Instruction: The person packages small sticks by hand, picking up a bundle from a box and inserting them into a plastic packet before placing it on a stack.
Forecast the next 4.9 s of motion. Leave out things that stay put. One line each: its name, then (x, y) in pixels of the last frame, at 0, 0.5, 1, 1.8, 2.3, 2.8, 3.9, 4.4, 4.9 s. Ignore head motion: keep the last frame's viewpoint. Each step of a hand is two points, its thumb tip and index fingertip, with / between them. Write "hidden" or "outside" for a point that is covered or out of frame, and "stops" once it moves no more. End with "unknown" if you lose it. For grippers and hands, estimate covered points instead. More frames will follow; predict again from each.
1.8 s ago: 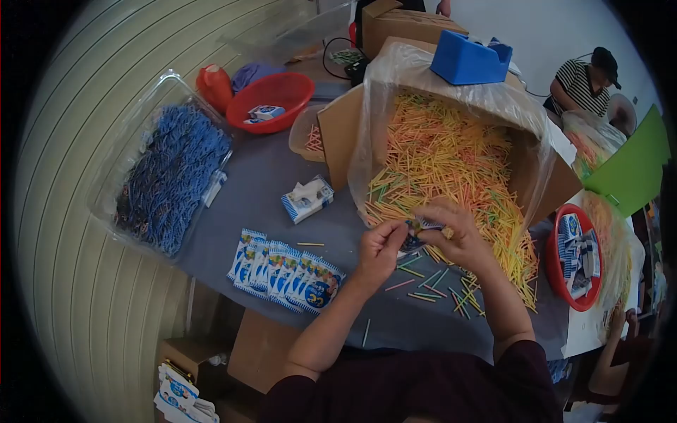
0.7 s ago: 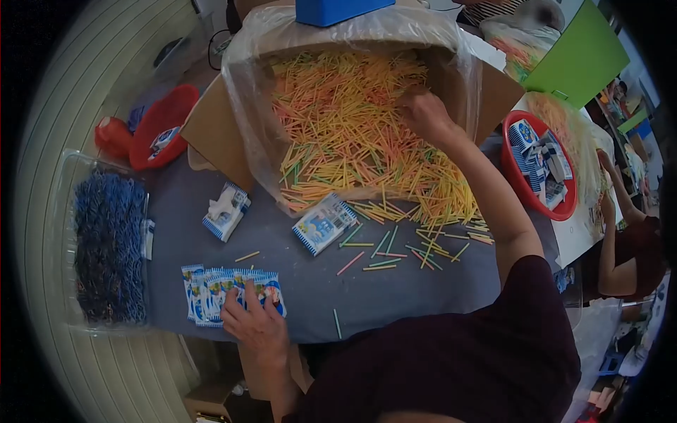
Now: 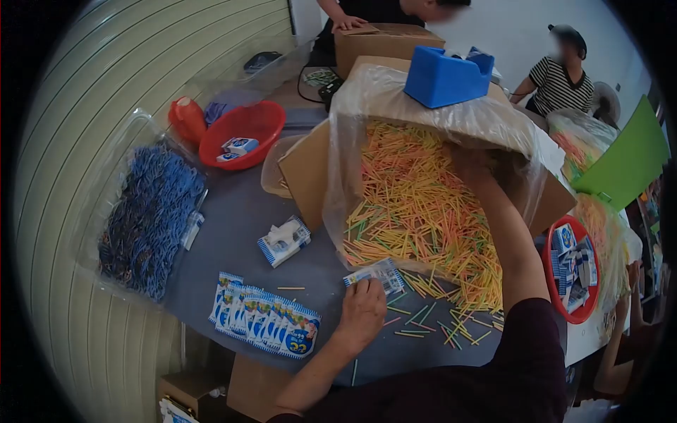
bundle of colored sticks: hidden hidden hidden (461, 165) (442, 173) (473, 199) (488, 191) (483, 200) (485, 215)
right hand: (447, 146)/(451, 127) (467, 176)/(466, 171) (464, 173)/(465, 171) (467, 170)/(467, 162) (442, 181)/(442, 174) (459, 190)/(466, 203) (486, 183)/(477, 183) (479, 195)/(475, 204) (471, 214)/(467, 221)

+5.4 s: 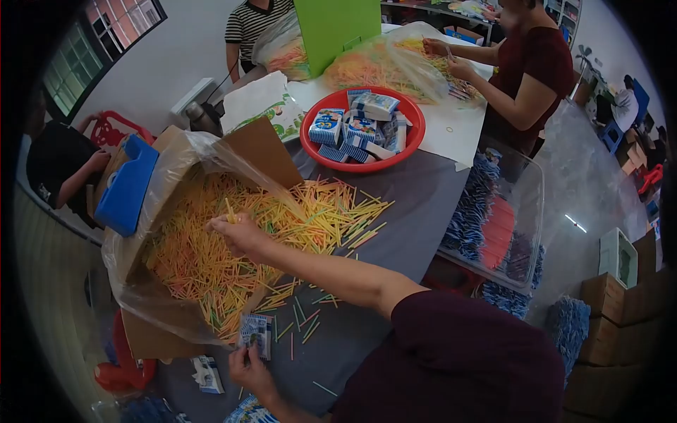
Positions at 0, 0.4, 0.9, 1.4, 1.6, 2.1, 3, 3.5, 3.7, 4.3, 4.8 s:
blue and white plastic packet: (254, 334) (245, 321) (248, 318) hidden hidden hidden (272, 376) (256, 411) stops
bundle of colored sticks: (230, 217) (229, 257) (244, 289) (212, 300) (206, 300) hidden hidden hidden hidden hidden hidden
bundle of colored sticks: hidden hidden hidden hidden hidden hidden hidden hidden hidden (195, 241) (209, 209)
left hand: (251, 347)/(249, 348) (262, 332)/(258, 331) (264, 318)/(259, 316) (240, 316)/(235, 307) (249, 322)/(237, 308) (271, 290)/(260, 273) (282, 371)/(270, 362) (259, 403)/(239, 401) (253, 402)/(239, 400) (258, 345)/(254, 341) (259, 345)/(255, 341)
right hand: (215, 219)/(210, 229) (212, 244)/(206, 277) (224, 302)/(233, 311) (204, 320)/(220, 318) (199, 315)/(213, 321) (234, 341)/(222, 313) (286, 364)/(276, 366) (259, 298)/(254, 298) (227, 249)/(222, 248) (205, 244)/(203, 239) (211, 227)/(216, 218)

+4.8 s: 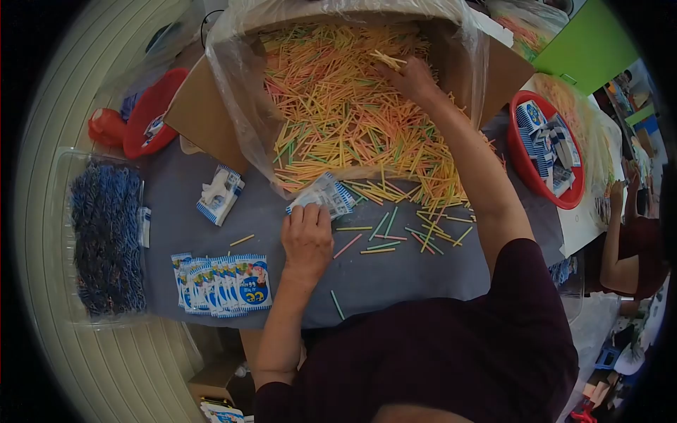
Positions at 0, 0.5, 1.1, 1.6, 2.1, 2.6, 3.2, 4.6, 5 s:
blue and white plastic packet: (319, 198) (323, 197) (348, 161) (345, 150) (349, 136) (357, 116) (339, 129) (305, 234) (285, 272)
bundle of colored sticks: (391, 61) (424, 64) (376, 119) (371, 113) (372, 105) hidden hidden hidden hidden
left hand: (323, 220)/(322, 213) (315, 213)/(315, 207) (349, 168)/(343, 162) (347, 156)/(341, 150) (346, 145)/(343, 137) (356, 115)/(358, 104) (332, 123)/(341, 117) (305, 250)/(292, 238) (283, 286)/(277, 280)
right hand: (377, 75)/(386, 73) (399, 55)/(389, 69) (362, 92)/(330, 118) (350, 100)/(330, 120) (337, 106)/(326, 122) (353, 56)/(331, 48) (382, 83)/(385, 51) (313, 245)/(303, 237) (326, 263)/(319, 251)

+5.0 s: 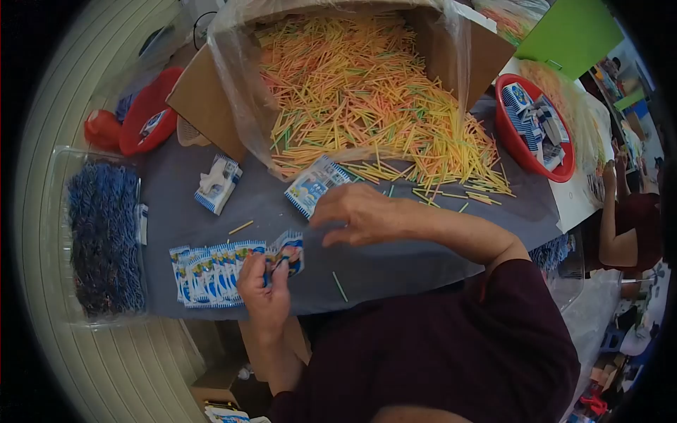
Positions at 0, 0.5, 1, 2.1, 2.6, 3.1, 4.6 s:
blue and white plastic packet: (286, 255) (258, 264) stops
blue and white plastic packet: (317, 185) (320, 177) (319, 176) (317, 179) (315, 180) (323, 140) (281, 215)
bundle of colored sticks: hidden hidden (376, 55) (401, 45) (396, 60) (338, 85) hidden
left hand: (285, 268)/(278, 262) (322, 209)/(321, 187) (323, 201)/(321, 197) (313, 204)/(313, 189) (304, 199)/(305, 191) (325, 153)/(320, 146) (288, 220)/(277, 201)
right hand: (327, 237)/(320, 226) (376, 62)/(379, 60) (391, 58)/(392, 53) (377, 46)/(372, 52) (371, 54)/(361, 62) (318, 76)/(296, 111) (336, 129)/(326, 122)

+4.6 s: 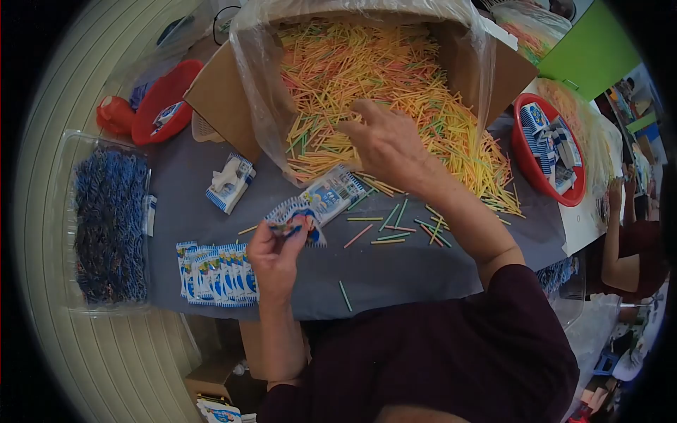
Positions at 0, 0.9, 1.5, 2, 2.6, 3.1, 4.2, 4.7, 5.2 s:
blue and white plastic packet: (295, 223) (268, 267) stops
blue and white plastic packet: (336, 191) (333, 182) (336, 188) (336, 187) (342, 189) (339, 189) (375, 161) (378, 158) (375, 151)
bundle of colored sticks: hidden (398, 36) (419, 85) (420, 85) (439, 87) (437, 86) (437, 111) (430, 112) (401, 129)
left hand: (301, 228)/(292, 208) (340, 214)/(340, 203) (332, 204)/(332, 201) (329, 202)/(329, 200) (332, 207)/(333, 196) (328, 206)/(330, 197) (370, 177)/(366, 172) (372, 173)/(366, 166) (377, 163)/(373, 150)
right hand: (356, 140)/(347, 133) (397, 42)/(397, 35) (423, 93)/(424, 88) (423, 85)/(421, 72) (425, 85)/(423, 86) (423, 82)/(428, 90) (437, 86)/(400, 94) (425, 92)/(386, 105) (379, 122)/(353, 130)

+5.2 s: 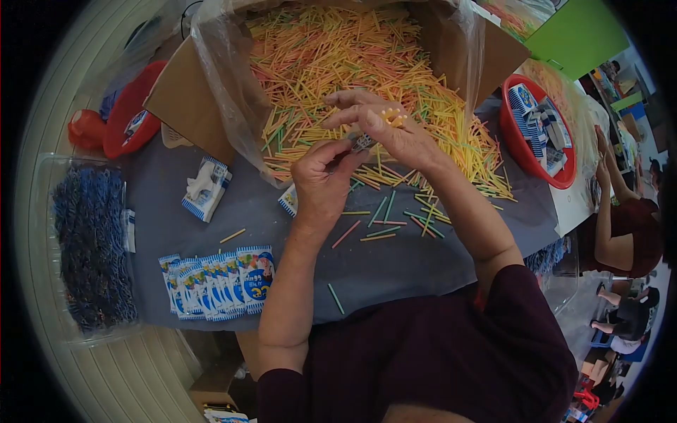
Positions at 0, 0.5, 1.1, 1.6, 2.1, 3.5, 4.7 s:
blue and white plastic packet: (359, 144) (363, 84) (355, 109) (370, 153) (363, 144) (270, 282) (270, 282)
blue and white plastic packet: hidden (331, 188) (331, 188) (331, 188) (331, 188) (318, 181) (327, 186)
bundle of colored sticks: hidden hidden hidden hidden hidden (372, 32) (412, 91)
left hand: (361, 156)/(356, 143) (367, 104)/(364, 91) (341, 127)/(340, 109) (350, 168)/(351, 150) (353, 157)/(352, 145) (322, 218)/(319, 195) (315, 194)/(310, 193)
right hand: (364, 114)/(333, 123) (370, 36)/(335, 37) (395, 88)/(398, 87) (397, 81)/(388, 68) (363, 130)/(354, 111) (373, 41)/(376, 27) (422, 61)/(382, 74)

